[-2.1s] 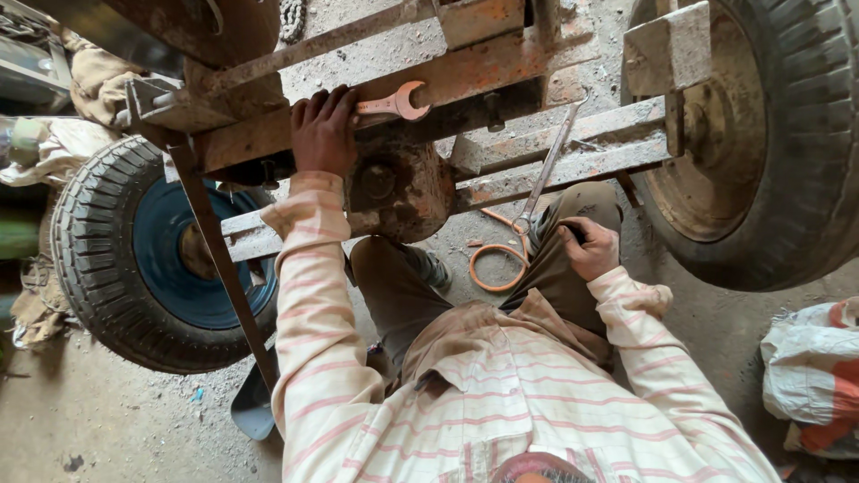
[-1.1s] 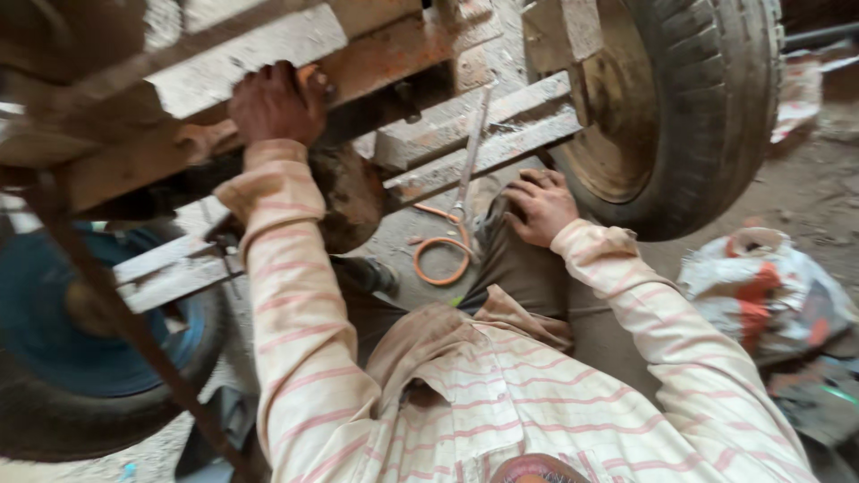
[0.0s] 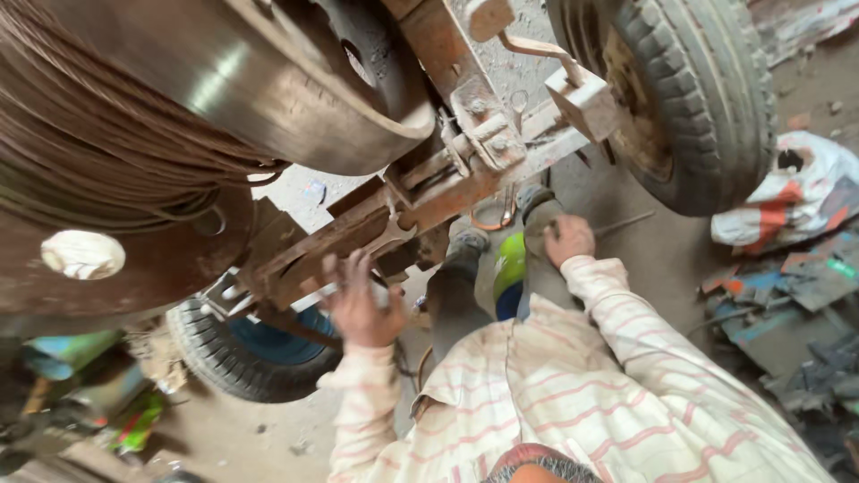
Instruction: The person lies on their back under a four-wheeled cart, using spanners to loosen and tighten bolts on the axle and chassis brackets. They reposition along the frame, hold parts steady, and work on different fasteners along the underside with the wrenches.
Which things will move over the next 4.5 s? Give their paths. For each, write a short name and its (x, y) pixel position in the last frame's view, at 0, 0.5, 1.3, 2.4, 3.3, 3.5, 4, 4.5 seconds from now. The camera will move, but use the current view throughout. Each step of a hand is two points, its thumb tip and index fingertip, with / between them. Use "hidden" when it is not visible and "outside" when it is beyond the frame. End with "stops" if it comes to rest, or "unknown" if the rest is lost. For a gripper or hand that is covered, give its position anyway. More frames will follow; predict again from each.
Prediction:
brake lever with block counterweight: (581, 102) (585, 105) (624, 172) (632, 183) (627, 174) (628, 174) (636, 188) (631, 171)
winch drum with steel cable: (148, 121) (54, 88) (35, 52) (28, 53) (53, 69) (48, 78) (71, 77) (67, 85)
left hand: (393, 279)/(362, 253) (339, 23)/outside (332, 17)/(283, 34) (361, 12)/(320, 54) (385, 69)/(384, 109) (407, 59)/(386, 110) (423, 83)/(406, 124) (444, 138)/(445, 109)
right hand: (544, 226)/(552, 215) (570, 143)/(594, 128) (615, 228)/(633, 219) (627, 236)/(632, 227) (623, 223)/(627, 216) (625, 222)/(630, 216) (635, 240)/(643, 238) (625, 215)/(632, 210)

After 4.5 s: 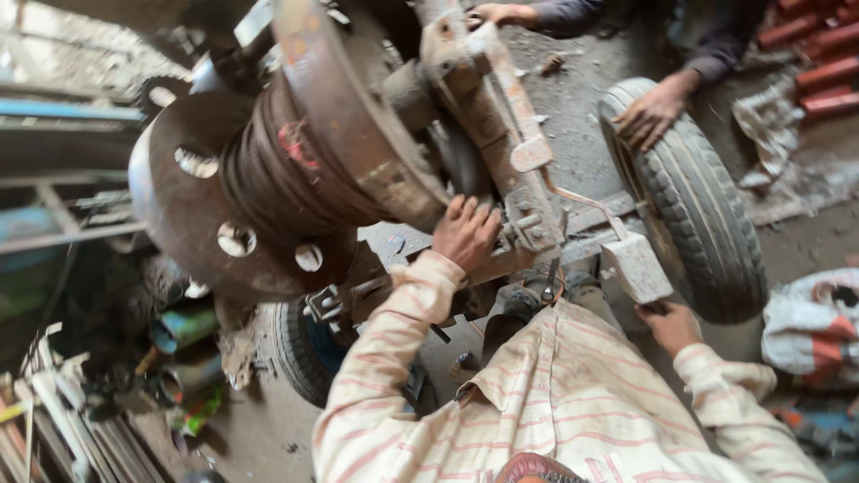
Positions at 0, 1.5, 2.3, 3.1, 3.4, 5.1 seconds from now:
brake lever with block counterweight: (638, 270) (648, 266) (647, 259) (615, 213) (615, 214) (711, 269)
winch drum with steel cable: (295, 164) (285, 170) (317, 221) hidden hidden hidden
left hand: (492, 224)/(495, 208) (482, 190)/(473, 205) (456, 229)/(453, 222) (466, 430)/(460, 426) (478, 435)/(472, 429) unknown
right hand: (635, 304)/(645, 303) (643, 297)/(649, 312) (646, 297)/(654, 301) (593, 249)/(623, 243) (588, 247)/(611, 246) (696, 316)/(712, 320)

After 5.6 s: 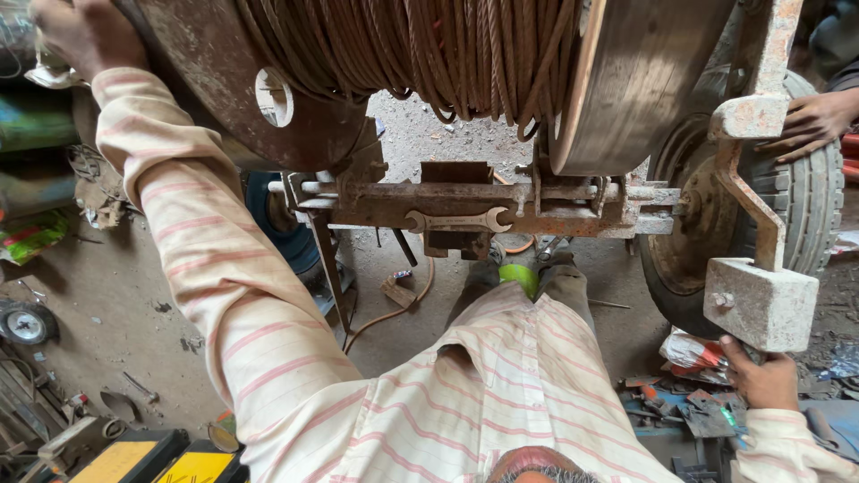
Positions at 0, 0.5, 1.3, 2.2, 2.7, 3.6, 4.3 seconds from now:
brake lever with block counterweight: (760, 305) (753, 301) (753, 301) (773, 307) (796, 304) (796, 303) (694, 221)
winch drum with steel cable: hidden (409, 49) (412, 46) (533, 128) stops
right hand: (725, 340)/(731, 351) (717, 333)/(730, 333) (715, 335)/(722, 339) (728, 341)/(743, 337) (746, 344)/(761, 340) (748, 344)/(760, 337) (639, 226)/(658, 229)

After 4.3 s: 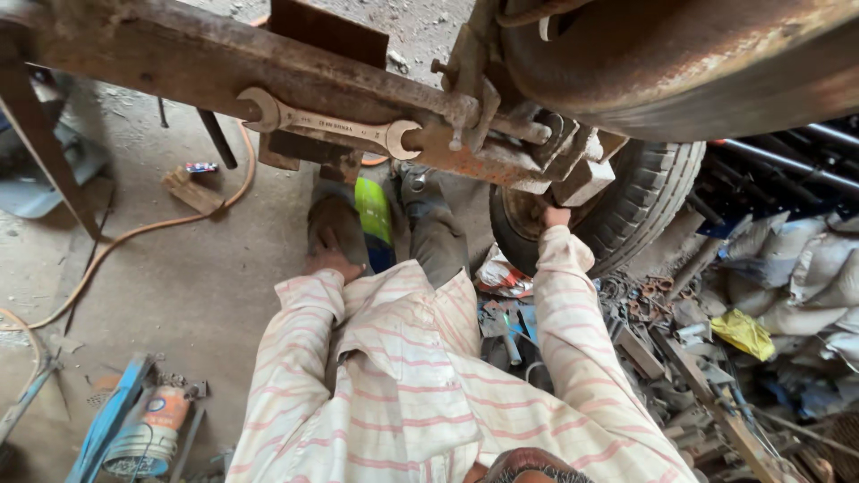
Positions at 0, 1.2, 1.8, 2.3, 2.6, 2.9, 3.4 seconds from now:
brake lever with block counterweight: (581, 180) (679, 299) (681, 320) (674, 316) (666, 310) (587, 197) (585, 188)
left hand: (367, 264)/(326, 218) (192, 113)/(145, 79) (181, 42)/(152, 27) (161, 41)/(148, 28) (183, 39)/(145, 20) (262, 200)/(209, 183) (336, 253)/(309, 239)
right hand: (532, 173)/(544, 179) (618, 342)/(624, 350) (650, 362)/(651, 378) (648, 360)/(647, 389) (642, 348)/(640, 369) (546, 194)/(563, 196) (540, 173)/(546, 172)

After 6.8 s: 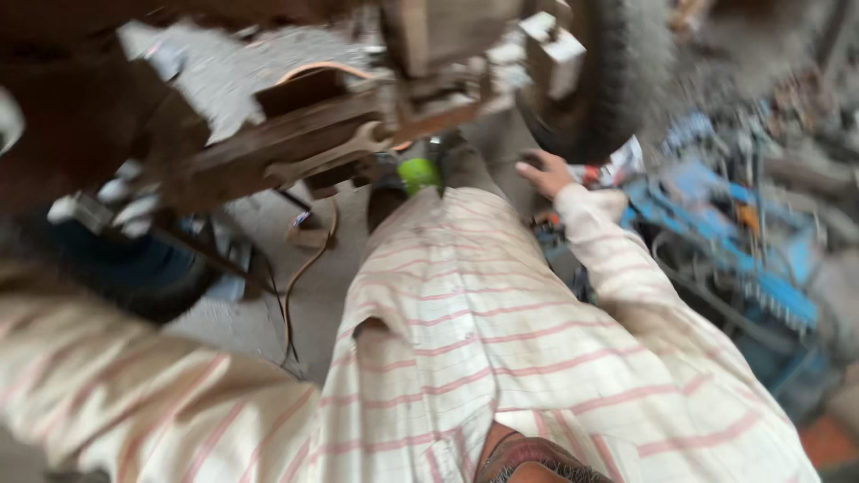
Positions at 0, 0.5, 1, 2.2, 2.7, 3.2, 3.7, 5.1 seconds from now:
brake lever with block counterweight: (553, 51) (553, 51) (553, 51) (553, 51) (553, 51) (553, 51) (549, 61) (576, 137)
winch drum with steel cable: (148, 47) (148, 47) (124, 53) outside (61, 40) outside outside outside
right hand: (515, 164)/(519, 152) (557, 199)/(564, 191) (488, 256)/(495, 244) (477, 256)/(486, 245) (484, 242)/(496, 230) (519, 150)/(564, 125) (523, 89)/(539, 78) (564, 180)/(573, 174)

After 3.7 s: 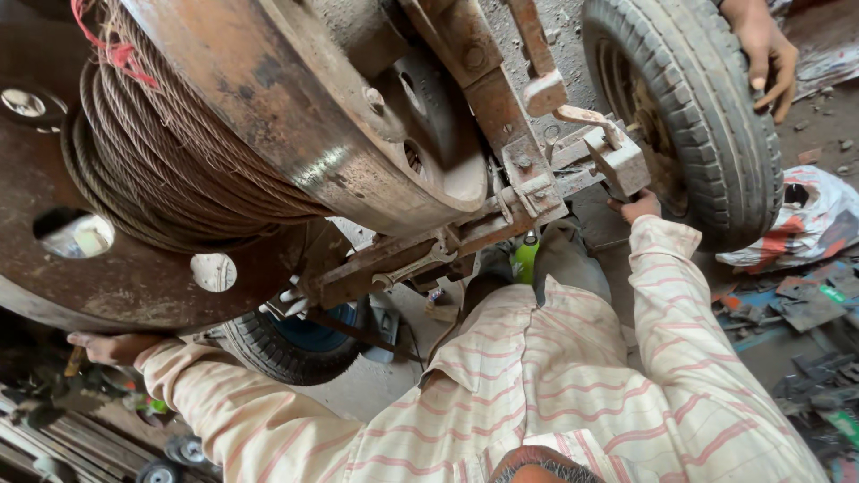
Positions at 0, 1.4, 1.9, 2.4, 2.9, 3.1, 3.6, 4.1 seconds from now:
brake lever with block counterweight: (619, 162) (670, 231) (710, 260) (722, 243) (724, 241) (722, 242) (712, 237) (705, 224)
winch drum with steel cable: (188, 154) (201, 147) (214, 143) (193, 159) (208, 157) (209, 159) (205, 165) (217, 161)
left hand: (57, 341)/(67, 323) (66, 334)/(79, 320) (99, 328)/(93, 329) (153, 321)/(123, 343) (161, 338)/(170, 319) (157, 337)/(167, 310) (160, 341)/(174, 309) (179, 336)/(196, 306)
right hand: (594, 192)/(618, 175) (662, 278)/(682, 269) (701, 336)/(731, 330) (711, 309)/(735, 311) (712, 304)/(735, 304) (709, 305)/(731, 302) (697, 296)/(729, 288) (681, 273)/(723, 273)

